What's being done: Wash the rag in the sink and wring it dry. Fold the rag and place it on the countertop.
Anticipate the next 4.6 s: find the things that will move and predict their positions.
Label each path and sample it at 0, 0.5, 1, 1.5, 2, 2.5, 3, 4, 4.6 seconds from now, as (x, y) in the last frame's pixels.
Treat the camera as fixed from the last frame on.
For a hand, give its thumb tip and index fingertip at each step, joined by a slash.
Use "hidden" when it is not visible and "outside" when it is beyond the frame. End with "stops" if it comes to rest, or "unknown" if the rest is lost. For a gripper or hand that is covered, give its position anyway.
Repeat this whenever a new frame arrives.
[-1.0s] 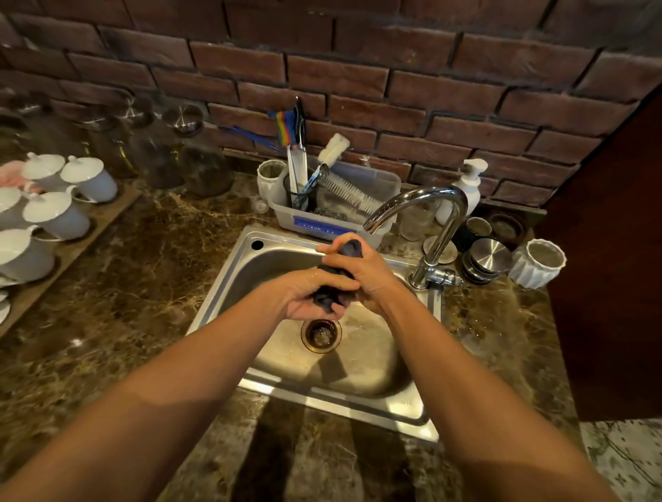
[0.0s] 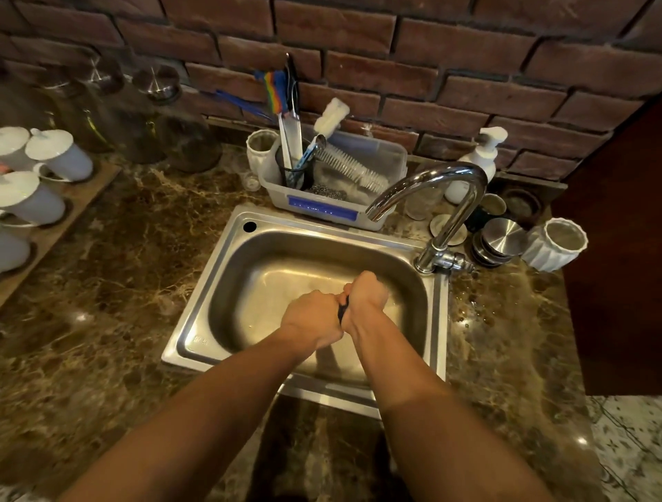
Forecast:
dark gray rag: (342, 308) (357, 298) (318, 349) (354, 395) outside outside outside outside (518, 500)
left hand: (342, 317)/(337, 315) (335, 312)/(333, 297) (329, 262)/(328, 270) (321, 300)/(284, 299) (421, 454)/(399, 405) (561, 490)/outside outside outside (435, 492)/outside
right hand: (357, 282)/(358, 280) (360, 269)/(358, 280) (353, 357)/(349, 298) (393, 384)/(411, 366) outside outside outside outside outside

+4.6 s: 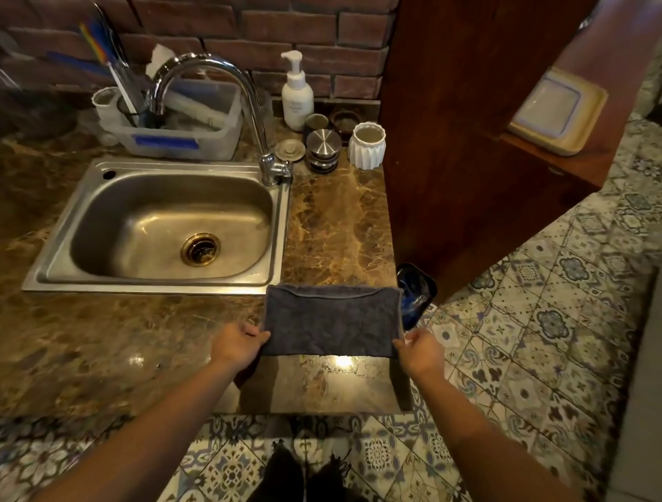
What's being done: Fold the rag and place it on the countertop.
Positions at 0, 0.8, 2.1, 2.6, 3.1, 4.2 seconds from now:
dark gray rag: (331, 321) (323, 322) (294, 326) (292, 328) (326, 336) (367, 365)
left hand: (269, 332)/(261, 340) (267, 352)/(266, 347) (265, 342)/(268, 338) (274, 340)/(262, 343) (304, 312)/(329, 333) (344, 361)/(331, 331)
right hand: (394, 339)/(405, 339) (386, 318)/(388, 312) (332, 358)/(324, 343) (306, 321)/(328, 319) (338, 341)/(330, 303) (400, 363)/(413, 326)

